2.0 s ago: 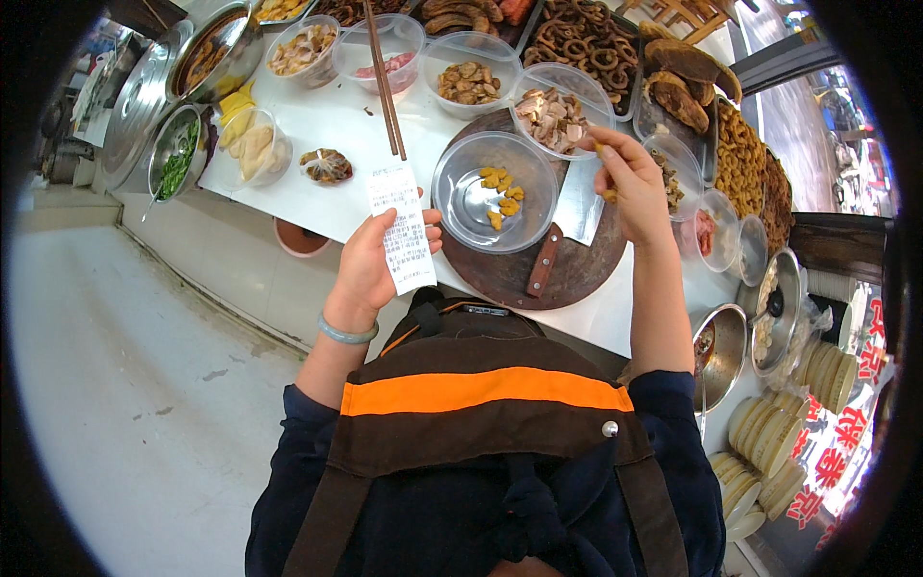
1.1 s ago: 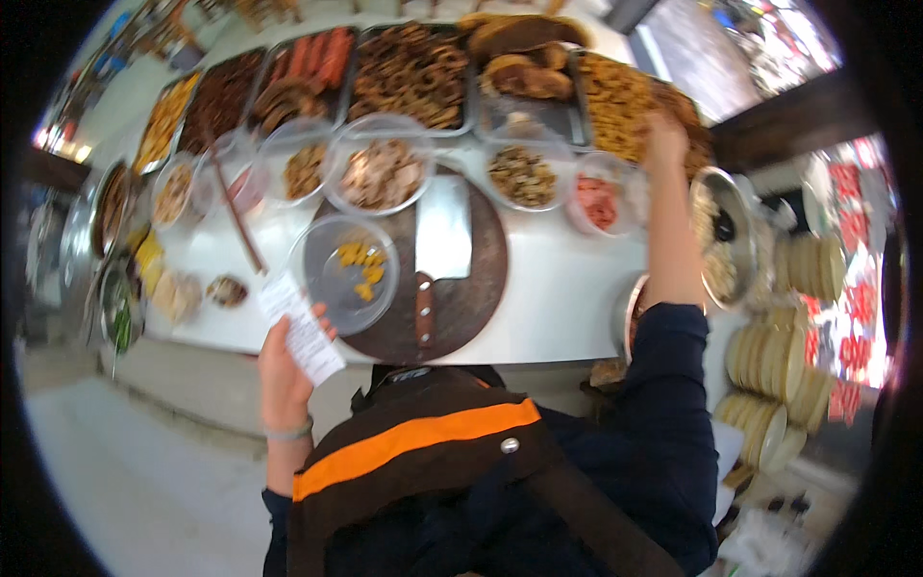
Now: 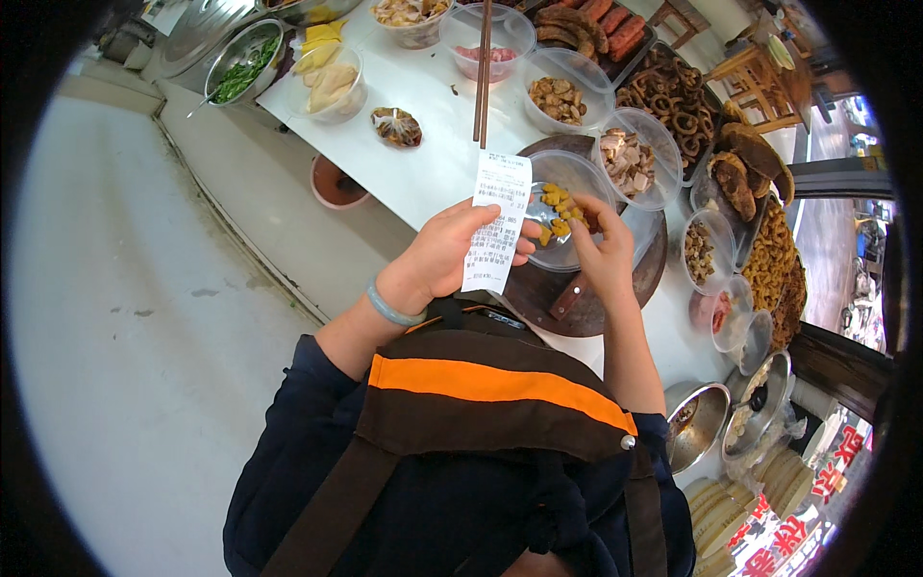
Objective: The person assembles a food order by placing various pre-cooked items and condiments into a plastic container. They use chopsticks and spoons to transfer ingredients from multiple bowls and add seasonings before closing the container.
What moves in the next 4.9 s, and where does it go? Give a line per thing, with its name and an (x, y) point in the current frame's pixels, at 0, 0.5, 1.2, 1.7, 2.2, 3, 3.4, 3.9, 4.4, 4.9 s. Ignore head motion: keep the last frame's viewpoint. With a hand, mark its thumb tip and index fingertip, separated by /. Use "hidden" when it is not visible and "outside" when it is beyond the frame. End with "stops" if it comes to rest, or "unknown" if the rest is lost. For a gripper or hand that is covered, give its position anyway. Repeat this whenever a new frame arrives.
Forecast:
white paper order receipt: (496, 222) (495, 220) (500, 227) (504, 227) (502, 230) (507, 234) (495, 234) (510, 248) (476, 242) (391, 161)
small yellow fried food piece: (575, 215) (614, 225) (606, 229) (609, 229) (605, 233) (615, 238) (726, 269) hidden hidden hidden
left hand: (494, 205)/(525, 203) (490, 202)/(518, 202) (496, 204)/(526, 206) (501, 204)/(532, 208) (496, 207)/(528, 211) (501, 212)/(531, 215) (493, 214)/(521, 218) (506, 228)/(535, 229) (469, 218)/(503, 212) (385, 139)/(425, 141)
right hand: (575, 221)/(578, 198) (611, 234)/(618, 212) (603, 235)/(606, 215) (607, 236)/(610, 217) (603, 240)/(605, 222) (614, 245)/(617, 226) (725, 272)/(730, 261) (721, 247)/(732, 233) (628, 224)/(630, 224) (555, 219)/(563, 186)

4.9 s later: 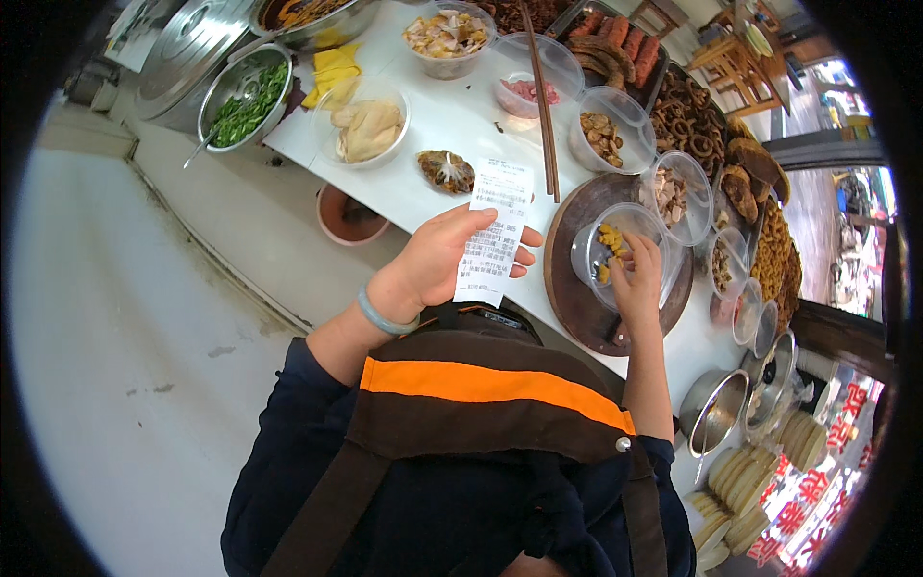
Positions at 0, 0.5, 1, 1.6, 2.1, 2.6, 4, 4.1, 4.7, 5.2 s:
white paper order receipt: (493, 232) (485, 242) (456, 222) (452, 156) (450, 163) (447, 167) (460, 171) stops
long wooden chopsticks: (544, 104) (544, 104) (561, 97) (610, 70) (607, 53) (621, 114) (610, 93) (606, 94) (605, 95) (597, 110)
left hand: (490, 210)/(524, 208) (478, 220)/(508, 211) (446, 202)/(477, 196) (450, 139)/(478, 146) (450, 147)/(475, 158) (447, 151)/(473, 159) (461, 155)/(487, 165) stops
right hand: (619, 262)/(627, 234) (596, 154)/(572, 122) (565, 124)/(554, 110) (583, 54)/(581, 56) (572, 45)/(573, 52) (610, 100)/(606, 101) (599, 78)/(592, 78) (596, 80)/(590, 82) (589, 76)/(586, 77) (591, 93)/(587, 93)

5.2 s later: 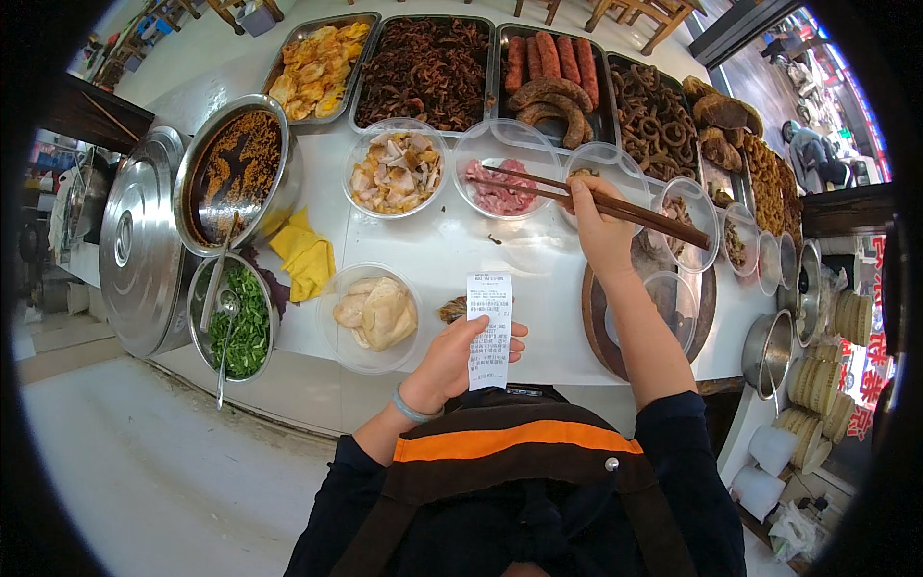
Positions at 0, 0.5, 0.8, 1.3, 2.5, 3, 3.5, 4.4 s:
white paper order receipt: (489, 330) (493, 332) (501, 336) (524, 354) (580, 368) (577, 368) (580, 366) (598, 360)
long wooden chopsticks: (591, 201) (598, 192) (608, 203) (663, 222) (728, 348) (729, 352) (732, 363) (726, 360)
clump of pink raw meat slices: (495, 186) (485, 175) (490, 177) (543, 165) (636, 332) (630, 324) stops
left hand: (484, 316)/(510, 309) (489, 319)/(514, 309) (496, 323)/(520, 313) (521, 339)/(540, 322) (579, 352)/(595, 342) (576, 354)/(592, 340) (581, 351)/(596, 337) (596, 345)/(616, 340)
right hand: (578, 184)/(571, 180) (626, 184)/(615, 184) (647, 203)/(636, 202) (724, 245)/(712, 239) (751, 343)/(741, 342) (748, 346)/(740, 345) (749, 357)/(742, 355) (765, 358)/(756, 358)

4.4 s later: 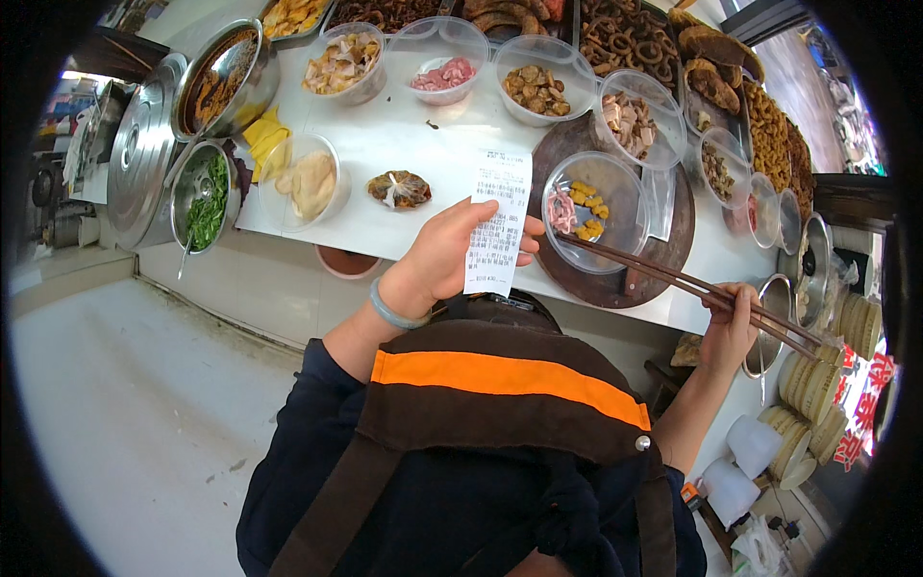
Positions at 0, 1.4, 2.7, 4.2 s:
white paper order receipt: (498, 222) (506, 229) (511, 234) (508, 249)
long wooden chopsticks: (692, 284) (692, 283) (692, 280) (689, 262)
left hand: (491, 201)/(524, 205) (500, 204)/(533, 194) (505, 210)/(540, 209) (498, 226)/(534, 223)
right hand: (745, 291)/(731, 289) (737, 283)/(726, 281) (738, 283)/(727, 280) (736, 260)/(725, 258)

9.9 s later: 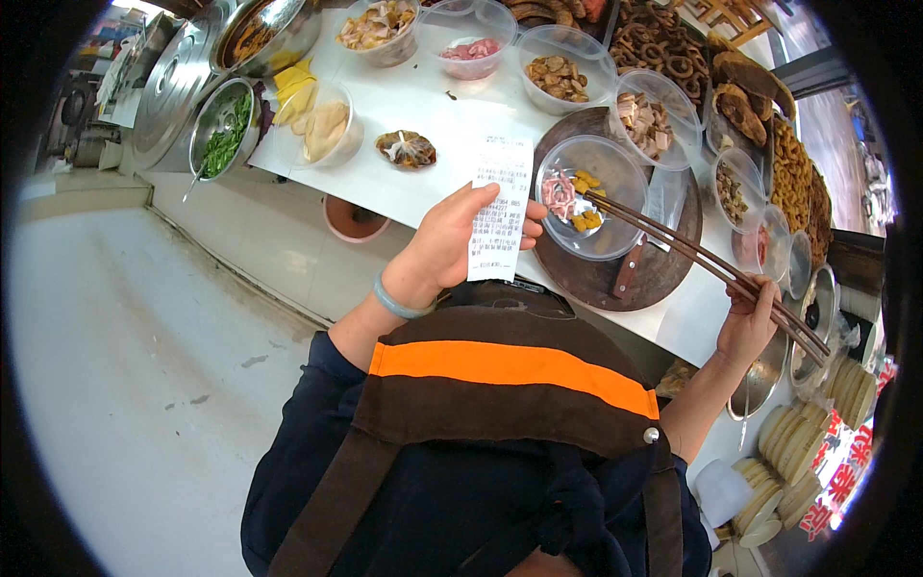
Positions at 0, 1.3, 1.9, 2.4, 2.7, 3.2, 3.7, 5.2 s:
white paper order receipt: (499, 209) hidden (482, 203) (438, 185) (425, 171) (406, 156) (413, 148) (414, 150)
long wooden chopsticks: (710, 261) (702, 259) (699, 229) (660, 182) (656, 163) (649, 151) (661, 181) (662, 186)
right hand: (769, 285)/(755, 279) (747, 267)/(732, 264) (784, 278)/(768, 265) (757, 228)/(743, 216) (741, 193)/(716, 181) (738, 182)/(712, 170) (749, 223)/(721, 206) (744, 224)/(719, 205)

